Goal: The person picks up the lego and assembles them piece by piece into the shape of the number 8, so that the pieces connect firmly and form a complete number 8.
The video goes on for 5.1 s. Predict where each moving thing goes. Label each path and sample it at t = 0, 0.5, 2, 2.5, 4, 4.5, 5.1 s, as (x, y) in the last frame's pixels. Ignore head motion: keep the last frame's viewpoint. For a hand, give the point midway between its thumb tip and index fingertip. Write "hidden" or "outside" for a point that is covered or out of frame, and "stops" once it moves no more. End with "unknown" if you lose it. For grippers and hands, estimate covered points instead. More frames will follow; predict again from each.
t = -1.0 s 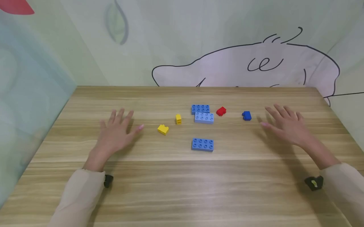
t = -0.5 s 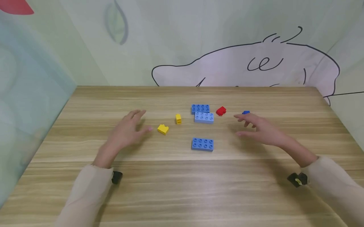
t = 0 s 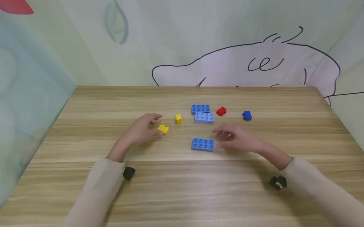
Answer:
small yellow brick: (163, 129) (163, 129) (174, 137) (174, 138) (189, 137) (194, 141) (194, 141)
left hand: (156, 124) (157, 126) (167, 137) (166, 138) (185, 138) (189, 141) (191, 141)
right hand: (208, 139) (203, 143) stops

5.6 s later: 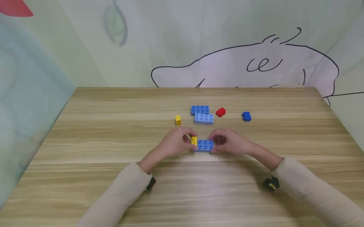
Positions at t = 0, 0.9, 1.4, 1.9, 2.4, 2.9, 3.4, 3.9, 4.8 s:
small dark blue brick: (246, 116) (246, 116) (246, 116) (246, 116) (246, 116) (246, 116) (243, 120) (224, 132) (212, 143)
right hand: (203, 145) (203, 145) (203, 145) (223, 121) (236, 114) (235, 117) (233, 120) (217, 132) (205, 143)

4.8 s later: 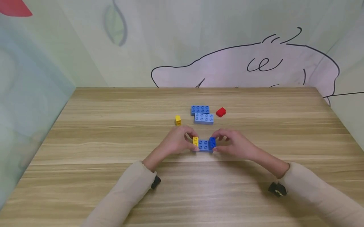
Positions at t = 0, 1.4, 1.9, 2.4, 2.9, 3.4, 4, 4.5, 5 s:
long light blue brick: (204, 119) (204, 119) (204, 119) (204, 119) (204, 119) (204, 118) (205, 121) (210, 125) (205, 139)
right hand: (205, 143) (204, 143) (204, 144) (205, 143) (209, 121) (204, 119) (204, 123) (211, 127) (205, 140)

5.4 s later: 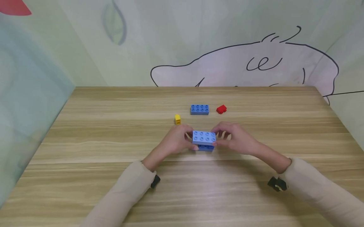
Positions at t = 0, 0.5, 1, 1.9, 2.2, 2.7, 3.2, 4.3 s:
small red brick: (221, 109) (221, 109) (221, 109) (221, 109) (221, 109) (221, 109) (222, 117) (224, 123)
right hand: (204, 139) (204, 139) (204, 139) (204, 140) (209, 130) (218, 111) (216, 113) (216, 123)

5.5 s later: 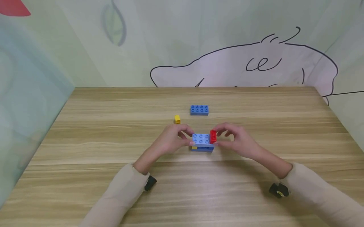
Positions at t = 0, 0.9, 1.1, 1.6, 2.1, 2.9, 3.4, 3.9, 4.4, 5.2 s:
small yellow brick: (177, 119) (177, 119) (177, 119) (177, 119) (177, 119) (178, 120) (180, 127) (182, 134) (181, 132) (195, 136)
left hand: (188, 139) (188, 139) (188, 139) (188, 139) (186, 137) (171, 115) (173, 124) (176, 132) (176, 132) (191, 136)

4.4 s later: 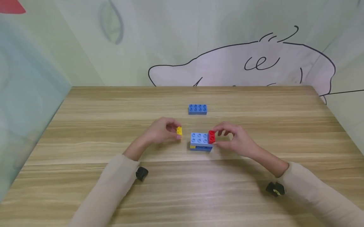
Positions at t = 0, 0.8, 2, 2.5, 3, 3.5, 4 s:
small yellow brick: (179, 132) (193, 135) stops
long blue brick: (197, 109) (197, 109) (197, 109) (197, 109) (197, 109) (204, 112) (216, 123)
left hand: (175, 132) (189, 136) stops
right hand: (205, 137) (205, 137) (205, 137) (207, 128) (200, 112) (202, 118) (213, 123)

